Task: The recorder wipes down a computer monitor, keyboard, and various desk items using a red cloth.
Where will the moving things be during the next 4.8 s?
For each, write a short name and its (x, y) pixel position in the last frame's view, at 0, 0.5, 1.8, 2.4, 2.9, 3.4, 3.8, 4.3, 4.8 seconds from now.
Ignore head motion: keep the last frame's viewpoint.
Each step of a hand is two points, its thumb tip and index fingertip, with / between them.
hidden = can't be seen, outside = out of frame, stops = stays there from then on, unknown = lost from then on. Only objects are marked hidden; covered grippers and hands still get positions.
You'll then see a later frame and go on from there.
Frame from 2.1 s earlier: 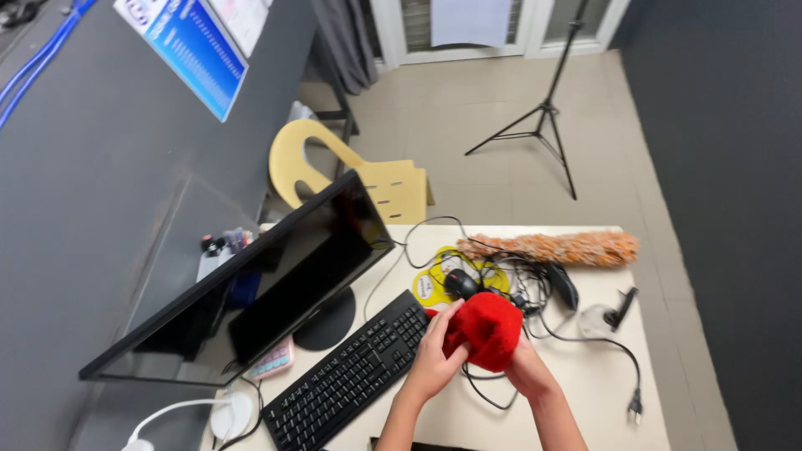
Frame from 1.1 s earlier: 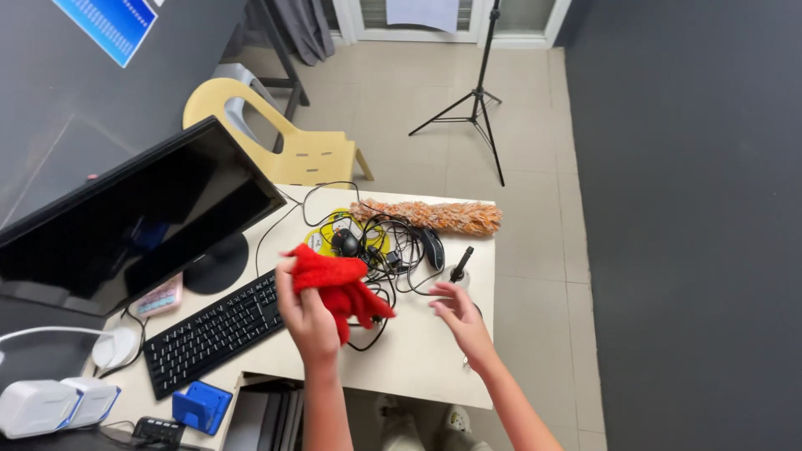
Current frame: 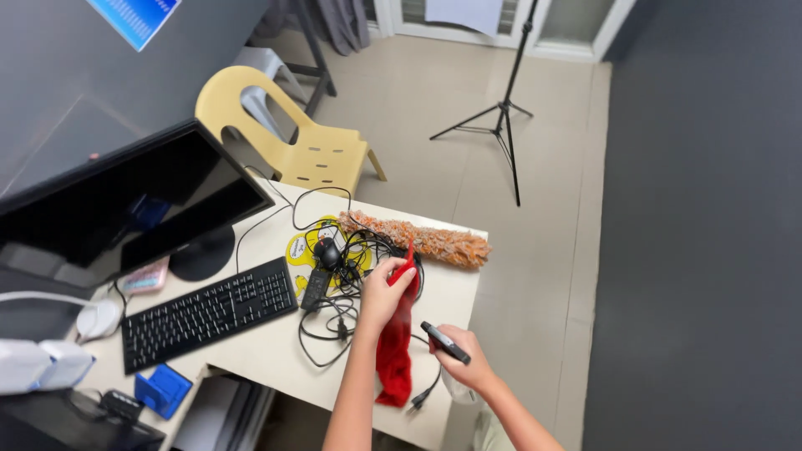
red cloth: (397, 332) (446, 304) (449, 69) (452, 84) (398, 120) (334, 176) (333, 214) (260, 164) (241, 158)
clear spray bottle with black nozzle: (454, 361) (504, 351) (447, 318) stops
black monitor cable: (316, 190) (316, 190) (316, 190) (316, 190) (316, 190) (302, 201) (291, 193) (287, 192) (262, 148)
left hand: (411, 270)/(407, 265) (434, 253)/(429, 251) (411, 35)/(403, 35) (428, 30)/(425, 31) (352, 127)/(354, 128) (309, 216)/(302, 230) (303, 212)/(304, 211) (317, 228)/(313, 231) (238, 116)/(227, 120)
right hand: (440, 350)/(435, 344) (499, 348)/(484, 339) (457, 284)/(429, 249) (458, 116)/(454, 126) (410, 108)/(393, 116) (325, 162)/(327, 181) (312, 214)/(314, 224) (249, 154)/(242, 161) (241, 155)/(235, 161)

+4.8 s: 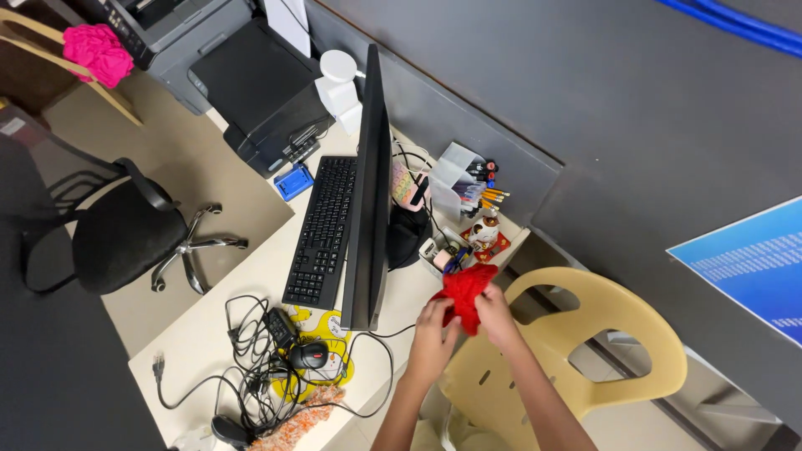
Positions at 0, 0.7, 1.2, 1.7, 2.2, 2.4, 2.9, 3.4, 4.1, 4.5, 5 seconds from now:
red cloth: (466, 293) (432, 275) (436, 270) (428, 255) (428, 261) (420, 245) (415, 276) (405, 308) (414, 291) (410, 235) (417, 248)
black monitor cable: (403, 331) (421, 310) (411, 257) (414, 253) (410, 276) (400, 292) (402, 301) (390, 301) (405, 304) (415, 306) (398, 271)
left hand: (455, 318)/(451, 302) (419, 326)/(420, 332) (414, 259)/(422, 266) (411, 261)/(414, 266) (406, 282)/(409, 283) (397, 287)/(404, 283) (386, 286)/(390, 281) (375, 286)/(385, 274) (381, 279)/(380, 277) (387, 274)/(387, 275) (405, 273)/(387, 266)
right hand: (473, 294)/(463, 285) (432, 244)/(424, 244) (433, 249)/(423, 246) (426, 205)/(420, 204) (433, 220)/(436, 226) (426, 216)/(419, 216) (424, 267)/(419, 259) (395, 273)/(389, 277) (408, 256)/(410, 256) (406, 224)/(410, 225) (408, 204)/(405, 206)

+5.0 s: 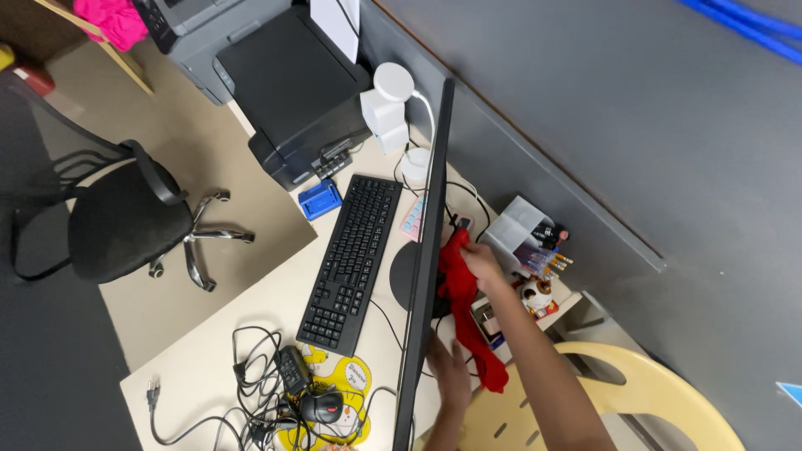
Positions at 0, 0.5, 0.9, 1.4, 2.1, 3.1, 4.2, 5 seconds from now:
red cloth: (464, 301) (460, 281) (461, 256) (444, 357) (438, 248) (458, 136) (459, 197) (461, 221)
black monitor cable: (439, 326) (458, 370) hidden hidden (448, 392) stops
left hand: (452, 339)/(431, 326) (473, 286)/(441, 262) (492, 305)/(460, 276) (392, 378)/(398, 339) (431, 360)/(415, 308) (457, 174)/(426, 111) (444, 148)/(437, 89) (474, 167)/(432, 123)
right hand: (459, 248)/(453, 249) (452, 240)/(453, 237) (467, 232)/(465, 224) (418, 397)/(428, 356) (433, 245)/(437, 251) (441, 91)/(448, 98) (451, 157)/(440, 160) (434, 225)/(424, 218)

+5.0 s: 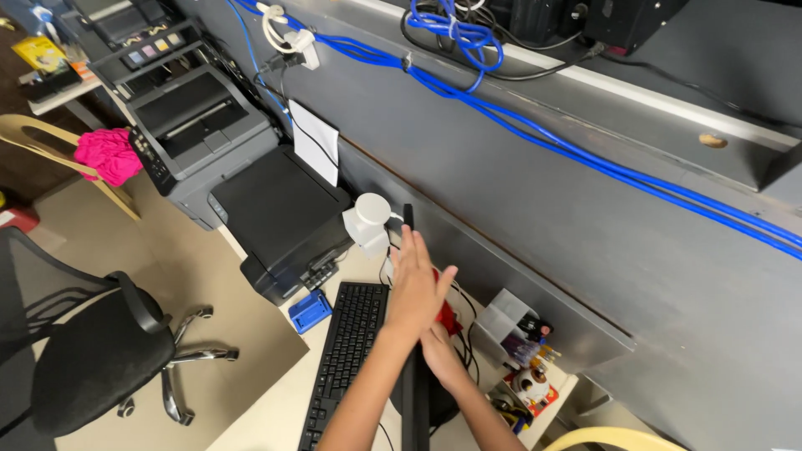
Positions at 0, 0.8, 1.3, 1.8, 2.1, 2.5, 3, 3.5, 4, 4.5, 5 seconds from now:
red cloth: (446, 313) (433, 297) (421, 271) (433, 310) (421, 276) (419, 272) (441, 370) (444, 374) (444, 353) (444, 417) outside
black computer monitor: (414, 351) (400, 341) (399, 336) (397, 343) (395, 338) (397, 345) (412, 359) (418, 362) (416, 366) (428, 365) (444, 367)
left hand: (454, 269)/(413, 234) (391, 262)/(385, 225) (388, 269)/(387, 224) (385, 267)/(387, 225) (384, 270)/(390, 225) (390, 270)/(400, 230) (421, 282)/(428, 238) (439, 313)/(418, 284) (436, 381)/(409, 335) (405, 421)/(420, 360) outside/(389, 439)
right hand: (422, 319)/(412, 313) (405, 289)/(398, 286) (410, 259)/(407, 246) (421, 336)/(420, 324) (422, 272)/(420, 260) (424, 289)/(425, 265) (436, 419)/(433, 414) (421, 396)/(417, 362) (412, 377)/(402, 348) (426, 418)/(431, 373) outside/(417, 448)

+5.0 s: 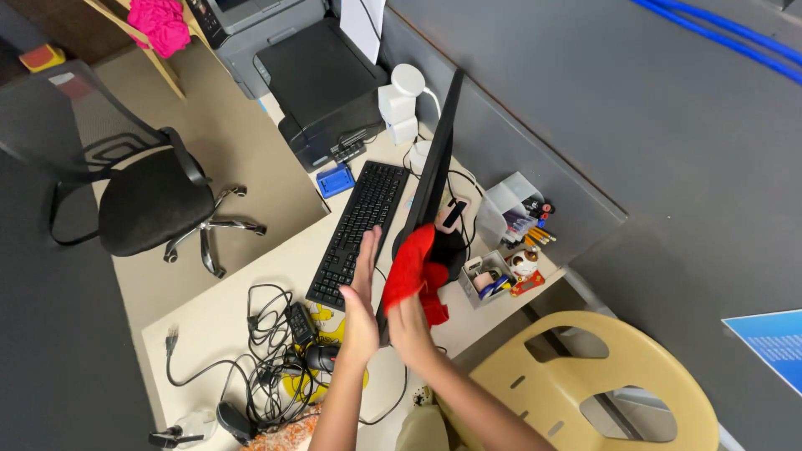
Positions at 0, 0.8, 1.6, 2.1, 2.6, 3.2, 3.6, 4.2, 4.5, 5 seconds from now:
red cloth: (415, 276) (411, 327) (421, 324) (419, 313) (399, 305) (395, 323) (410, 287) (400, 316) (407, 299) (403, 295)
black computer monitor: (427, 207) (407, 206) (403, 215) (399, 205) (387, 209) (393, 210) (397, 209) (416, 189) (410, 201) (407, 195)
left hand: (344, 287)/(368, 231) (383, 316)/(382, 271) (381, 318)/(379, 271) (390, 314)/(388, 270) (349, 324)/(353, 280) (353, 325)/(358, 280) (358, 326)/(363, 283) (364, 294)/(368, 266) (367, 317)/(347, 276) (360, 313)/(360, 324)
right hand: (393, 298)/(395, 268) (384, 341)/(395, 314) (380, 347)/(385, 329) (374, 345)/(383, 325) (378, 324)/(386, 305) (368, 354)/(371, 340) (399, 274)/(403, 265) (362, 357)/(371, 325) (395, 270)/(390, 260) (377, 317)/(376, 313)

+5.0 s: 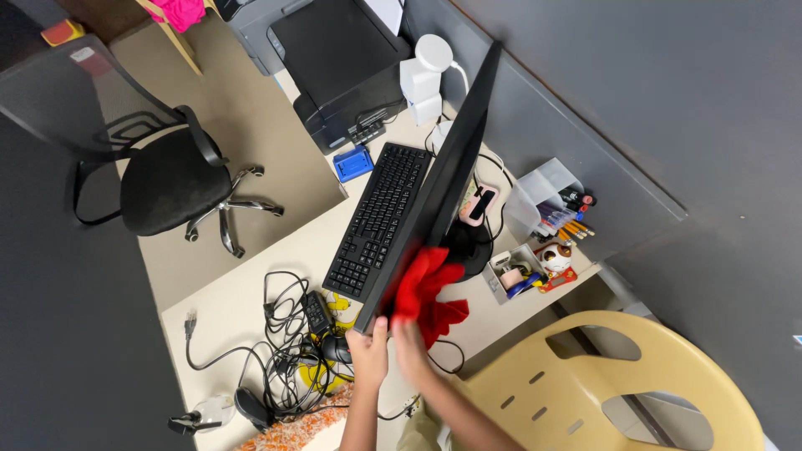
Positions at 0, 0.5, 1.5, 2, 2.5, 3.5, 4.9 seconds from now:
red cloth: (427, 296) (434, 290) (422, 325) (425, 327) (422, 327) (420, 319) (427, 296)
black computer monitor: (435, 190) (423, 188) (412, 191) (398, 188) (380, 188) (384, 189) (388, 196)
left hand: (383, 318)/(383, 328) (366, 303)/(369, 317) (352, 288)/(362, 296) (342, 286)/(353, 294) (309, 279)/(330, 281) (314, 287)/(328, 278) (319, 298)/(328, 287)
right hand: (400, 319)/(399, 313) (413, 262)/(415, 256) (392, 339)/(398, 327) (402, 327)/(401, 318) (398, 314)/(398, 306) (415, 265)/(412, 278) (426, 236)/(428, 245)

